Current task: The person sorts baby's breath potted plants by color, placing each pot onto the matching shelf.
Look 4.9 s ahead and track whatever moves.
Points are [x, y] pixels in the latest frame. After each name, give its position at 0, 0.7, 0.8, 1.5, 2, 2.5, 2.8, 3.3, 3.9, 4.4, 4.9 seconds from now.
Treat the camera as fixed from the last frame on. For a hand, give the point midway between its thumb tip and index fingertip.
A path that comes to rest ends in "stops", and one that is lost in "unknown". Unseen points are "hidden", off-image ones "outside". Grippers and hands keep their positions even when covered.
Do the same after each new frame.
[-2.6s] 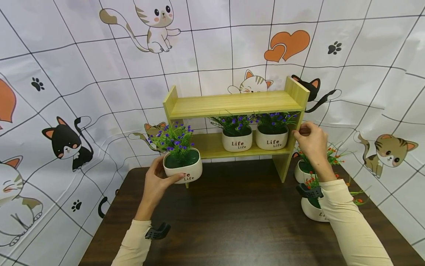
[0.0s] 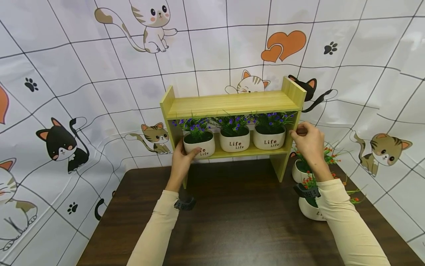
white pot with orange flowers: [315, 202] [315, 202] [315, 202] [315, 202] [315, 202] [315, 202] [315, 202] [315, 202] [315, 202] [321, 196] [322, 198]
left hand: [191, 141] [189, 139] [189, 139] [178, 144] [172, 136] stops
right hand: [289, 130] [289, 130] [289, 130] [289, 130] [292, 133] [324, 142] [351, 152] [354, 185] [331, 198] [324, 202] [323, 205]

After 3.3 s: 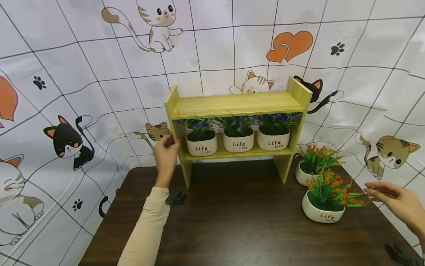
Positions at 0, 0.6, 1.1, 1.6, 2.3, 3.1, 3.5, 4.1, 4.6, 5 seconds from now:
white pot with orange flowers: [325, 199] [325, 199] [326, 199] [326, 201] [324, 196] [314, 180] [308, 169] [294, 153] [276, 136] [263, 118]
right hand: [360, 188] [335, 200] [328, 204] [327, 207] [322, 200] [314, 182] [308, 175] [298, 165] [279, 142] [268, 127]

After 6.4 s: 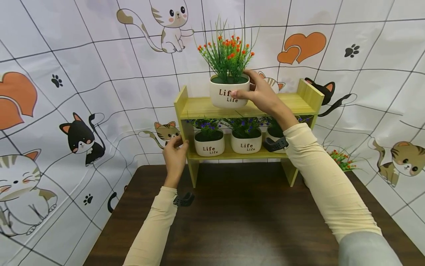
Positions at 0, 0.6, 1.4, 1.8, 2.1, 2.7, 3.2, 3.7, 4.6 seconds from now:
right hand: [234, 82] [231, 88] [233, 86] [243, 85] [252, 87] [274, 89] [295, 97] [320, 104] [360, 140]

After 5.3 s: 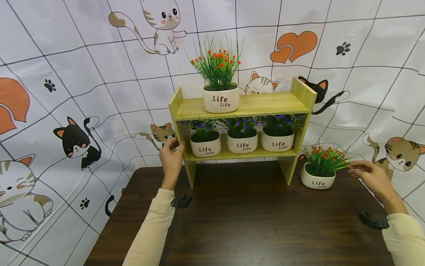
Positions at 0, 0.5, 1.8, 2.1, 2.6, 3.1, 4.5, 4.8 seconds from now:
white pot with orange flowers: [319, 170] [319, 170] [320, 174] [322, 171] [326, 161] [333, 152] [341, 113] [333, 106]
right hand: [344, 167] [326, 172] [315, 173] [318, 172] [324, 164] [330, 157] [339, 124] [331, 116]

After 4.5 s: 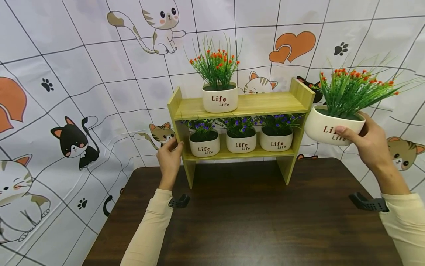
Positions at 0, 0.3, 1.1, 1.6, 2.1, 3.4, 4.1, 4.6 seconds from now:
white pot with orange flowers: [339, 112] [331, 105] [305, 80] [285, 75] [271, 76] [262, 83] stops
right hand: [337, 123] [329, 116] [305, 90] [286, 81] [274, 78] [269, 85] [282, 83] [297, 95]

